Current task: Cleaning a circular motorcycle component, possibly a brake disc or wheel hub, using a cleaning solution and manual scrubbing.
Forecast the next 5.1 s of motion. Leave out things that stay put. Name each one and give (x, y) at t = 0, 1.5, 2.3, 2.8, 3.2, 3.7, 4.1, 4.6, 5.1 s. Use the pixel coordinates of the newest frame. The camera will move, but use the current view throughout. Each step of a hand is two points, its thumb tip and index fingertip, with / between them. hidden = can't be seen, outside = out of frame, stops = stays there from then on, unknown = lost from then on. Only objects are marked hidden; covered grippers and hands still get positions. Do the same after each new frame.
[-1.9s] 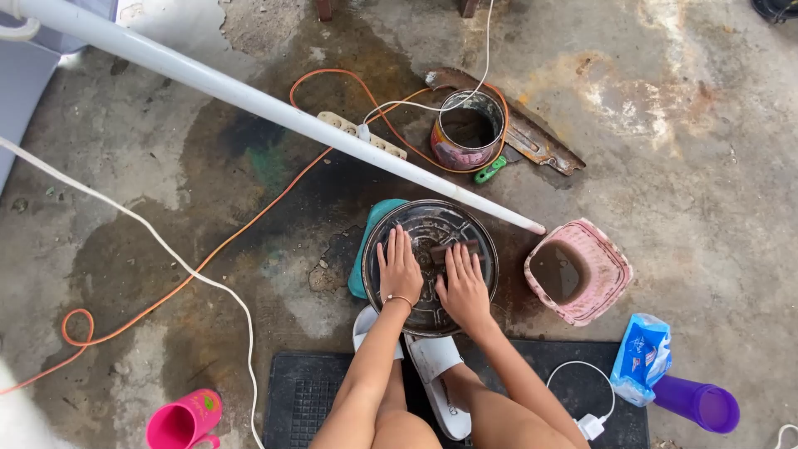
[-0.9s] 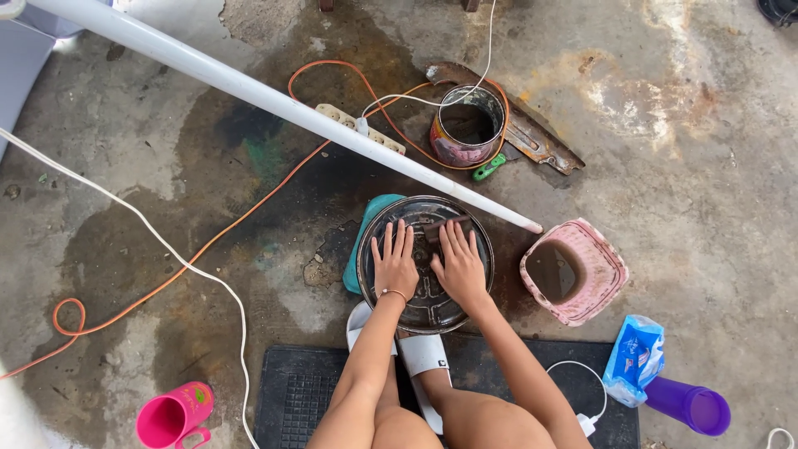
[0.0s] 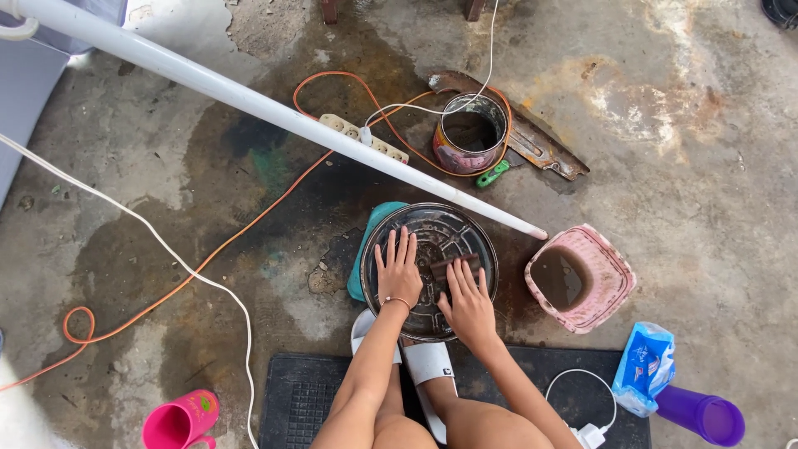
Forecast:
brown sandpaper piece: (456, 269) (453, 238) (451, 231) (457, 270) (452, 230) (460, 284) (449, 231) (456, 277) (449, 233)
right hand: (443, 293)/(447, 266) (437, 258)/(443, 233) (432, 247)/(438, 221) (443, 290)/(447, 266) (434, 247)/(439, 221) (447, 307)/(451, 280) (428, 247)/(436, 221) (443, 300)/(447, 274) (433, 255)/(439, 228)

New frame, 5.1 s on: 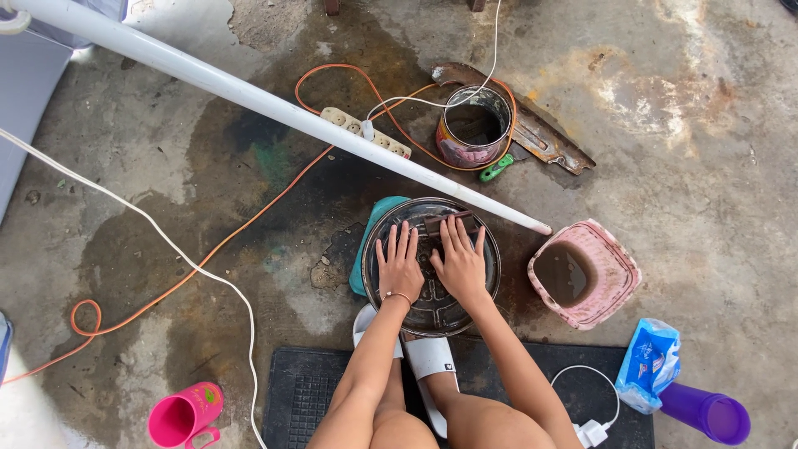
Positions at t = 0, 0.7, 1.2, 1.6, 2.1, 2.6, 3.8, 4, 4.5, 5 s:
brown sandpaper piece: (451, 227) (451, 227) (459, 268) (451, 228) (458, 271) (450, 226) (455, 253) (457, 271) (451, 223) (458, 271)
right hand: (435, 249)/(441, 221) (435, 247)/(440, 220) (445, 294)/(449, 266) (435, 251)/(440, 222) (445, 296)/(449, 267) (433, 245)/(438, 218) (432, 277)/(445, 251) (436, 296)/(449, 268) (425, 242)/(439, 214) (440, 296)/(448, 268)

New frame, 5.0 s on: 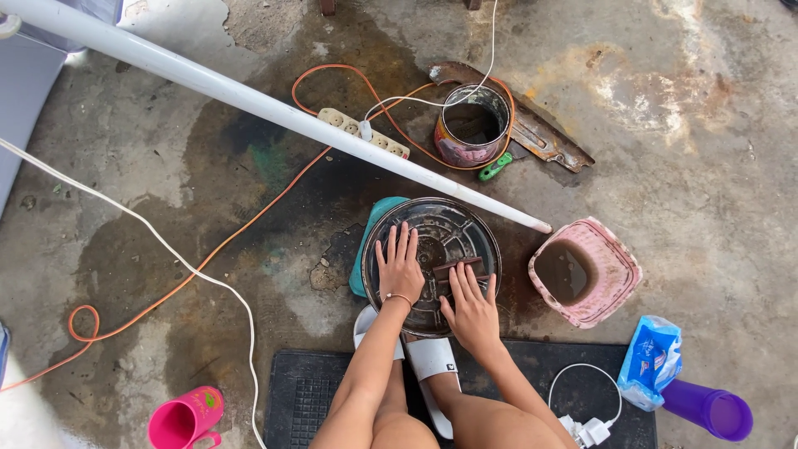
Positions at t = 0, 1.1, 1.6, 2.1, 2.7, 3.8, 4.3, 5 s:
brown sandpaper piece: (459, 272) (452, 246) (452, 249) (450, 241) (457, 274) (454, 271) (448, 224) (456, 256)
right hand: (441, 297)/(449, 269) (434, 268)/(442, 242) (433, 272)/(443, 245) (430, 262)/(440, 236) (438, 298)/(447, 272) (436, 296)/(445, 269) (426, 243)/(437, 218) (438, 280)/(446, 254)

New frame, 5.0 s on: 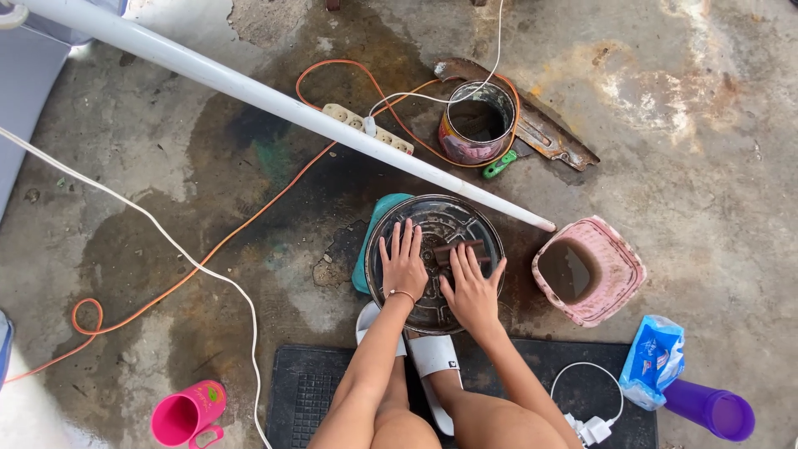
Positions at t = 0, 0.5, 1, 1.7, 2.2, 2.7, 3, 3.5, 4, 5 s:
brown sandpaper piece: (460, 253) (458, 236) (460, 251) (461, 272) (451, 217) (460, 269) (453, 224) (457, 270) (450, 221) (449, 232)
right hand: (441, 276)/(451, 250) (440, 258)/(450, 232) (441, 274)/(449, 247) (444, 297)/(451, 268) (429, 235)/(439, 209) (441, 294)/(448, 266) (430, 246)/(438, 220) (440, 294)/(447, 267) (430, 240)/(438, 213) (435, 256)/(441, 228)

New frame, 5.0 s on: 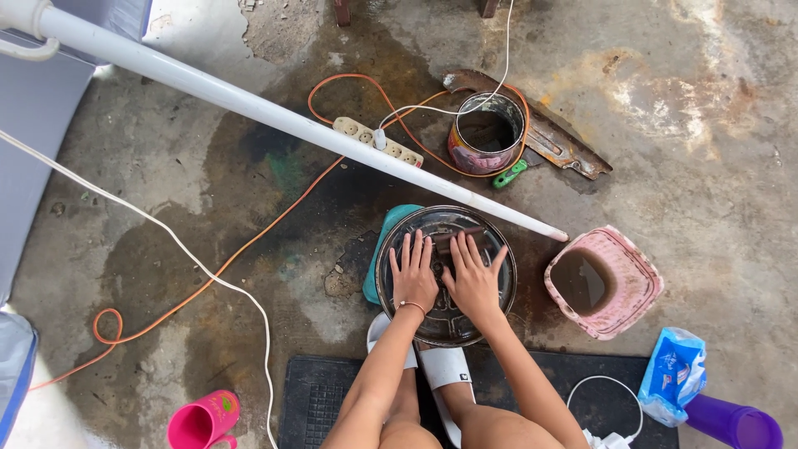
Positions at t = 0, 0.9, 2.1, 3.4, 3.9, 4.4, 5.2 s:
brown sandpaper piece: (459, 242) (460, 241) (468, 279) (460, 234) (466, 276) (462, 255) (462, 256)
right hand: (445, 266)/(451, 238) (445, 266)/(452, 239) (454, 304)/(459, 276) (444, 255)/(449, 230) (453, 301)/(456, 273) (445, 277)/(452, 251) (443, 282)/(451, 254)

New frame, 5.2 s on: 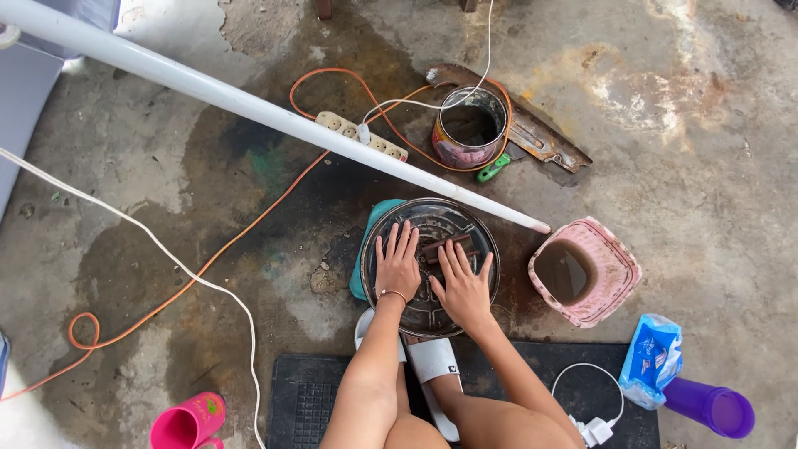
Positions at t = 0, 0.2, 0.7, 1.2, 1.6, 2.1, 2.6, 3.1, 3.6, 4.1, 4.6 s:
brown sandpaper piece: (449, 249) (446, 225) (449, 260) (447, 219) (449, 253) (446, 221) (447, 245) (445, 229) (445, 233) (447, 238) (446, 221)
right hand: (430, 276)/(438, 248) (429, 247)/(435, 221) (427, 288)/(442, 259) (422, 238)/(437, 211) (428, 279)/(442, 252) (421, 244)/(436, 218) (425, 272)/(438, 244) (421, 254)/(438, 228) (422, 258)/(437, 230) (423, 265)/(438, 238) (422, 246)/(437, 219)

